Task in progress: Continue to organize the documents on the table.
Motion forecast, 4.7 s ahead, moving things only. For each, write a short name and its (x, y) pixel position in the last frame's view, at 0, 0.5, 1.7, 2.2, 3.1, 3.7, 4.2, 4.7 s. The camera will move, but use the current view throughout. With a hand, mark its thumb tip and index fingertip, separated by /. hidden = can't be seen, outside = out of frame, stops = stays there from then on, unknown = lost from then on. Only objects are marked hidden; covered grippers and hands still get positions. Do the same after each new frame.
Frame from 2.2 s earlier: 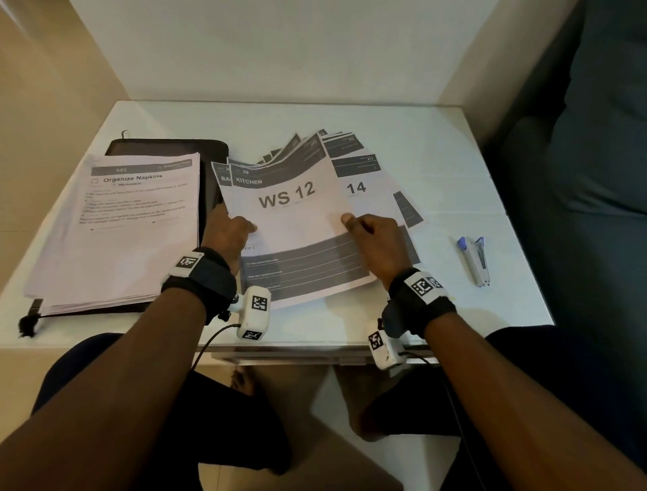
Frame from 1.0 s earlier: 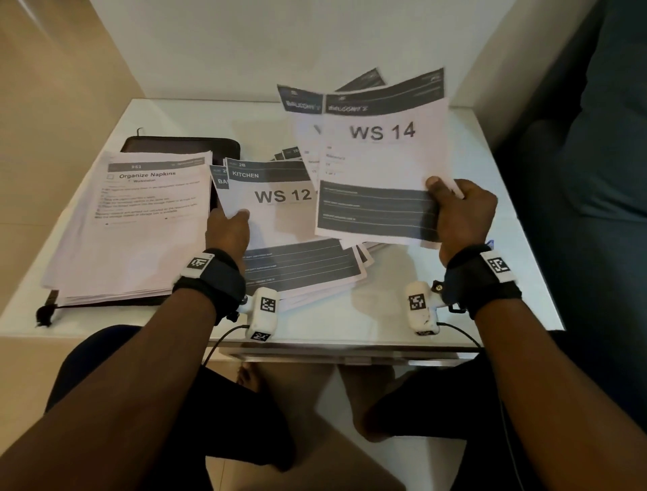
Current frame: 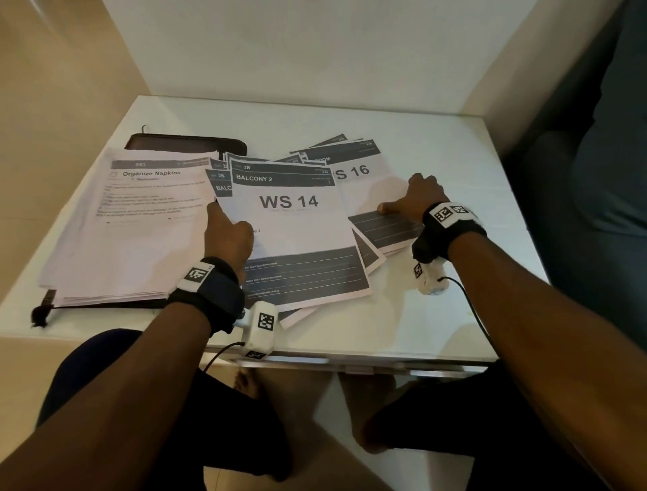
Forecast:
WS 16 printed sheets: (366, 192) (383, 192) (302, 239) (301, 239) hidden hidden hidden hidden
WS 18 printed paper stack: hidden hidden (362, 194) (370, 189) (331, 233) (386, 151) (383, 175) (381, 171)
left hand: (246, 230)/(232, 206) (234, 241)/(219, 219) (254, 249)/(228, 230) (253, 248)/(229, 227) (299, 237)/(270, 205) (313, 170)/(300, 124) (322, 186)/(307, 149) (333, 185)/(314, 154)
right hand: (379, 208)/(414, 185) (415, 204)/(428, 196) (383, 220)/(418, 208) (400, 206)/(412, 203) (349, 258)/(382, 245) (431, 162)/(445, 113) (409, 202)/(424, 171) (409, 204)/(432, 161)

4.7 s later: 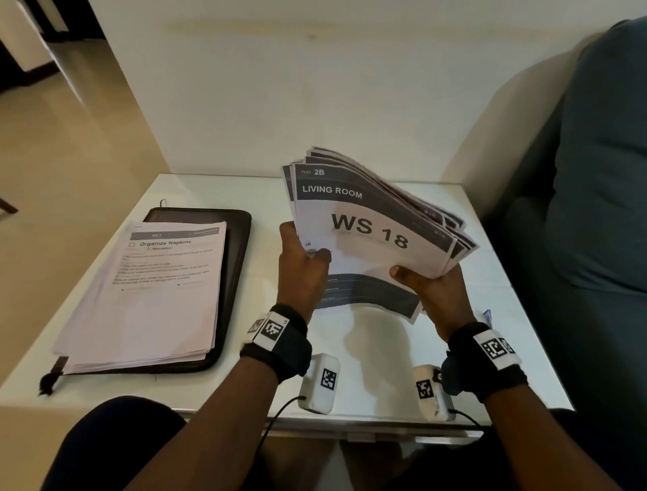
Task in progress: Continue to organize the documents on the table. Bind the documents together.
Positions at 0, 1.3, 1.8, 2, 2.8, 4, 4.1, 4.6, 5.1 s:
WS 18 printed paper stack: (366, 243) (356, 236) (365, 255) (364, 251) (358, 273) (315, 333) (316, 336) (312, 339) (312, 343)
small gray and blue stapler: (486, 319) (486, 319) (486, 319) (486, 319) hidden (410, 294) (403, 295) (394, 297) (404, 286)
left hand: (325, 255)/(309, 229) (314, 249)/(304, 229) (323, 275)/(314, 252) (324, 268)/(315, 246) (340, 217)/(333, 224) (349, 281)/(335, 280) (349, 282)/(334, 282) (340, 282)/(328, 284) (342, 288)/(329, 286)
right hand: (392, 271)/(408, 237) (417, 210)/(461, 175) (390, 287)/(398, 261) (391, 288)/(399, 272) (470, 313)/(493, 310) (407, 292)/(402, 274) (409, 290)/(403, 274) (381, 304)/(380, 277) (389, 292)/(383, 283)

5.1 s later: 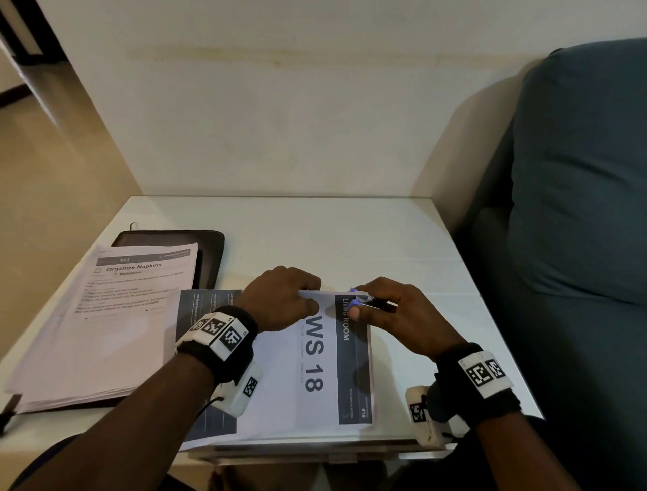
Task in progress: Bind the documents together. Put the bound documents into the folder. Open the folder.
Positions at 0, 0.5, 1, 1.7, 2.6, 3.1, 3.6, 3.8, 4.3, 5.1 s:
WS 18 printed paper stack: (281, 364) (284, 365) (310, 343) (316, 327) (162, 312) (220, 299) (358, 283) (358, 283) (357, 324) (357, 324)
small gray and blue stapler: (370, 302) (371, 300) (428, 301) hidden hidden (416, 334) hidden hidden hidden hidden
left hand: (311, 306)/(298, 305) (313, 307)/(299, 307) (299, 282)/(300, 284) (276, 284)/(275, 280) (95, 309)/(61, 297) (156, 290)/(158, 269) (133, 308)/(116, 305) (130, 319)/(112, 301) (152, 291)/(133, 256) (139, 289)/(128, 269)
right hand: (355, 309)/(350, 300) (355, 304)/(351, 297) (420, 304)/(433, 320) (406, 297)/(429, 298) (173, 302)/(201, 296) (248, 301)/(249, 291) (385, 292)/(387, 292) (380, 291)/(395, 288) (146, 221)/(158, 222) (137, 231)/(155, 219)

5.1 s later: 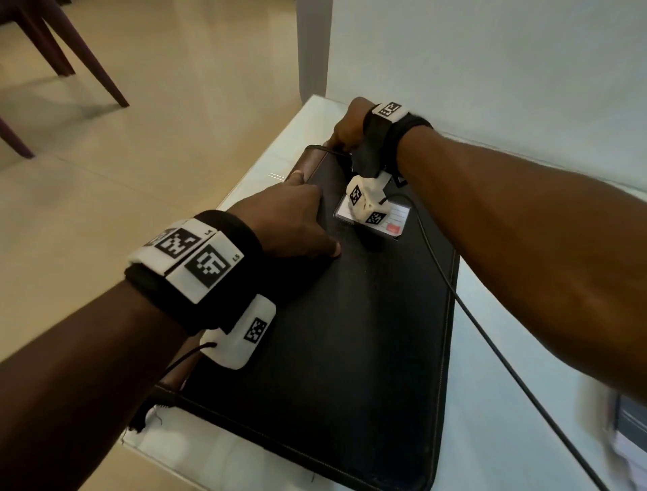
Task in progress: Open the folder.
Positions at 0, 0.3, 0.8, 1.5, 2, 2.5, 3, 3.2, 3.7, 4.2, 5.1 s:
dark leather zip folder: (329, 314) (329, 314) (335, 300) (331, 303) (331, 301) (331, 302) (334, 310) stops
left hand: (341, 247)/(320, 205) (322, 196)/(308, 168) (306, 154)/(321, 148) (307, 149)/(318, 147) (306, 150)/(317, 145) (306, 150)/(316, 145) (310, 159)/(322, 150) (311, 158)/(323, 150) (310, 159)/(320, 152) (314, 159)/(325, 152) (330, 152)/(336, 156)
right hand: (323, 149)/(344, 136) (323, 143)/(324, 140) (339, 147)/(320, 145) (344, 149)/(324, 150) (336, 150)/(318, 148) (343, 151)/(324, 150) (341, 153)/(326, 151) (342, 153)/(327, 152) (352, 156)/(332, 160) (387, 162)/(371, 168) (373, 162)/(363, 165)

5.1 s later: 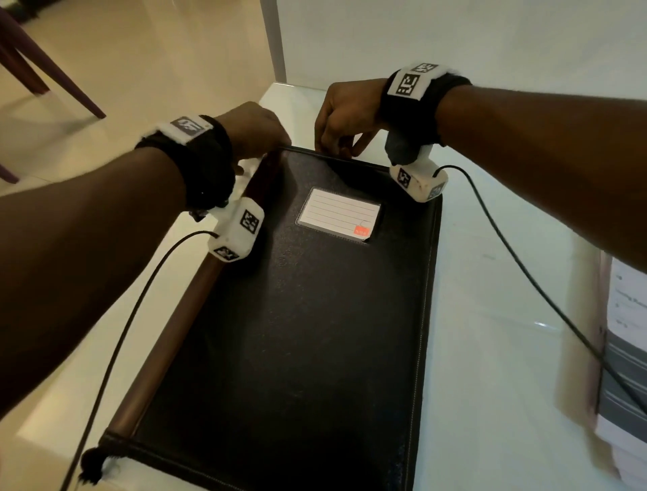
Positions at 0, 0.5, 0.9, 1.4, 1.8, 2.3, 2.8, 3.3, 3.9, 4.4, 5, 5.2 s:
dark leather zip folder: (293, 314) (293, 316) (285, 311) (279, 311) (281, 307) (298, 304) (324, 263) (335, 256) (336, 257) (336, 255) (334, 251) (332, 251)
left hand: (285, 144)/(294, 147) (310, 153)/(304, 153) (296, 150)/(292, 146) (297, 155)/(294, 153) (335, 198)/(315, 148) (314, 343)/(265, 236) (350, 285)/(286, 222) (404, 274)/(373, 187) (410, 290)/(381, 196) (475, 313)/(454, 224) (480, 296)/(466, 237) (471, 290)/(434, 201)

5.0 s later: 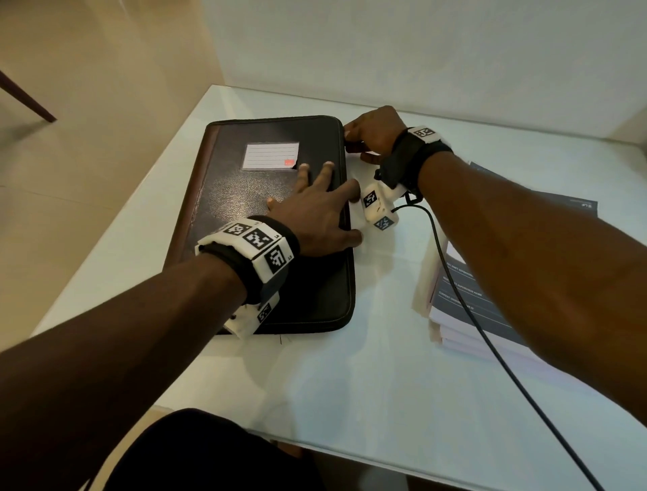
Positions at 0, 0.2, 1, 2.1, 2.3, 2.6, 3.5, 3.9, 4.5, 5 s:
dark leather zip folder: (263, 220) (262, 220) (267, 239) (264, 237) (265, 237) (265, 236) (263, 232) (275, 235) (268, 230) (260, 232)
left hand: (362, 240)/(355, 199) (357, 237)/(333, 174) (331, 126)/(341, 123) (335, 133)/(343, 138) (338, 135)/(344, 140) (335, 130)/(344, 135) (330, 131)/(338, 137) (330, 135)/(342, 142) (316, 248)/(324, 195) (272, 344)/(289, 274)
right hand: (350, 139)/(348, 131) (345, 145)/(340, 148) (352, 139)/(347, 135) (350, 142)/(349, 142) (350, 139)/(351, 139) (352, 139)/(355, 139) (352, 170)/(352, 172) (362, 256)/(361, 259) (361, 318)/(354, 308) (350, 330)/(349, 320)

